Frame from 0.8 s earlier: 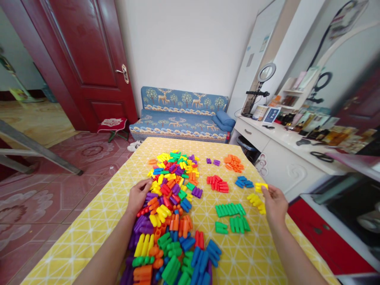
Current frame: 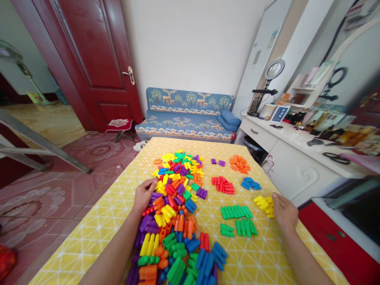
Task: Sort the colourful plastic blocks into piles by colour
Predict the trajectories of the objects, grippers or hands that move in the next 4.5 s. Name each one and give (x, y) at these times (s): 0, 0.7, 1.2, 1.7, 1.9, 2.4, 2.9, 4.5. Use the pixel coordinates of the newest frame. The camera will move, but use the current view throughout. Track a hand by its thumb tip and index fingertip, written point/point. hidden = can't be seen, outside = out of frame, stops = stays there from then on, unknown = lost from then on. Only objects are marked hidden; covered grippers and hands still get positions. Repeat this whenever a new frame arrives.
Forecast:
green block: (187, 195) (188, 193) (206, 195) (236, 205) (238, 207) (237, 207) (236, 208) hidden
purple block: (202, 193) (202, 193) (202, 193) (202, 193) (202, 193) (202, 193) (201, 193) (216, 161)
right hand: (273, 195)/(272, 194) (186, 196)/(188, 195) (208, 199)/(205, 193) (239, 206)/(234, 201) (241, 210)/(237, 205) (226, 200)/(220, 198) (200, 199)/(200, 185) (215, 164)/(215, 164)

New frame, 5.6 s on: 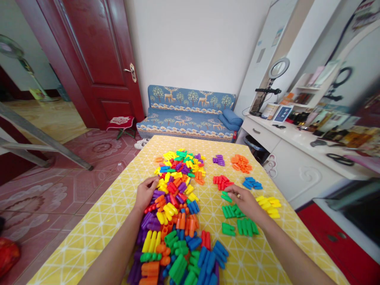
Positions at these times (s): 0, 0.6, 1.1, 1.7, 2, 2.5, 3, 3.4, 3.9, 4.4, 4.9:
green block: (227, 196) (234, 222) hidden hidden hidden hidden hidden hidden hidden hidden hidden
yellow block: (189, 189) (189, 189) (189, 189) (190, 190) (191, 190) (202, 191) (278, 198) (278, 211) (276, 212) (276, 215) (276, 215)
yellow block: (193, 197) (193, 197) (193, 197) (193, 197) (193, 197) (193, 197) (193, 197) (193, 197) (193, 197) (195, 195) (213, 188)
right hand: (229, 194)/(224, 192) (232, 218)/(229, 218) (229, 226)/(222, 227) (198, 197)/(185, 192) (198, 199)/(188, 192) (203, 194)/(201, 192) (279, 198)/(282, 196) (282, 210)/(283, 210) (280, 206)/(279, 208) (202, 200)/(191, 191) (214, 189)/(212, 184)

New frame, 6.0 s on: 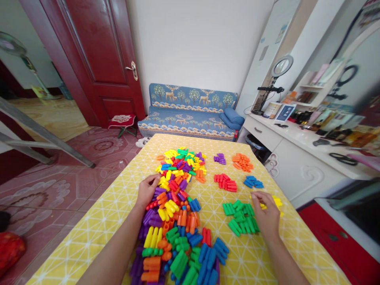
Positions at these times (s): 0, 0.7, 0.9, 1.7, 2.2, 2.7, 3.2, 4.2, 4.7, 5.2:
blue block: (194, 205) (193, 202) (203, 194) (256, 181) (259, 181) hidden hidden hidden hidden hidden
heap of mixed-colour blocks: (179, 211) (179, 211) (179, 211) (179, 211) (179, 211) (175, 203) (177, 199) (174, 204) (177, 202) (179, 198)
left hand: (160, 178)/(161, 177) (159, 177)/(161, 177) (160, 177)/(162, 177) (160, 177)/(161, 177) (160, 177)/(162, 177) (162, 178)/(164, 175) (190, 185)/(187, 169) outside/(155, 256) (185, 265)/(195, 233) (182, 195)/(187, 179)
right hand: (254, 197)/(251, 196) (194, 207)/(189, 198) (205, 196)/(204, 188) (257, 175)/(260, 174) (212, 280)/(210, 244) (191, 206)/(199, 187) (191, 201)/(200, 184) (199, 196)/(206, 185) (200, 197)/(207, 185) (203, 195)/(209, 184)

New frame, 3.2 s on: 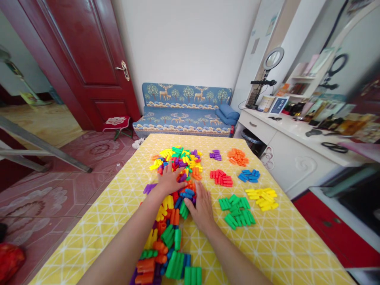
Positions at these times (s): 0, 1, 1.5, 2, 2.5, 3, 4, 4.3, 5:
heap of mixed-colour blocks: (174, 198) (170, 202) (173, 201) (175, 196) (173, 193) (171, 189) (172, 193) stops
blue block: hidden hidden hidden hidden hidden hidden (195, 185) (196, 186) (202, 187)
left hand: (186, 183)/(182, 168) outside/(150, 256) (182, 262)/(189, 229) (178, 194)/(181, 177) outside/(174, 252) (179, 222)/(189, 215) (188, 180)/(184, 166) (192, 189)/(191, 180) (187, 186)/(190, 180)
right hand: (186, 199)/(195, 182) (195, 194)/(202, 182) (195, 194)/(202, 182) (198, 192)/(204, 180) (199, 192)/(205, 180) (198, 193)/(207, 179) (193, 186)/(196, 181) (194, 186)/(197, 187) (207, 185)/(204, 189)

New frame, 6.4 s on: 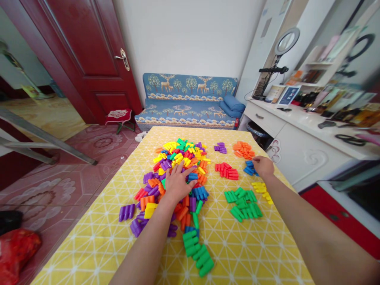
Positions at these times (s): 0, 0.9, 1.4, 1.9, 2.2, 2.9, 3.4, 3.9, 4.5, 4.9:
blue block: (200, 193) (200, 194) (245, 162) (259, 167) (259, 167) (262, 168) (262, 168) hidden hidden hidden
blue block: (192, 177) (192, 177) (192, 177) (192, 177) (192, 177) (195, 179) (210, 178) (252, 164) stops
left hand: (196, 181)/(194, 167) (195, 179)/(195, 168) (195, 179)/(194, 167) (195, 180)/(195, 168) (195, 179)/(195, 168) (192, 174)/(192, 168) stops
right hand: (252, 157)/(253, 161) (196, 195)/(197, 188) (248, 161)/(249, 158) (262, 163)/(263, 165) (245, 164)/(243, 161) (192, 182)/(190, 172) (208, 182)/(209, 174) (249, 166)/(252, 162) (235, 168)/(234, 164) (195, 185)/(198, 170)

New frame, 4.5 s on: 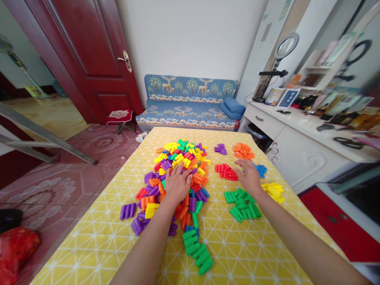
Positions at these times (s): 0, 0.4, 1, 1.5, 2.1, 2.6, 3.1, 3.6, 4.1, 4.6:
orange block: (199, 179) (198, 180) (198, 179) (205, 172) (256, 155) (248, 154) (249, 155) (248, 156) (246, 154) (249, 156)
left hand: (190, 175)/(192, 171) (190, 175)/(191, 170) (176, 168)/(179, 166) (179, 174)/(182, 169) stops
right hand: (235, 169)/(234, 165) (195, 185)/(199, 171) (201, 181)/(200, 179) (207, 177)/(208, 174) (256, 157)/(260, 159) (249, 151)/(252, 153) (249, 156)/(251, 156) (251, 155)/(252, 155) (247, 150)/(248, 151) (194, 159)/(193, 155)

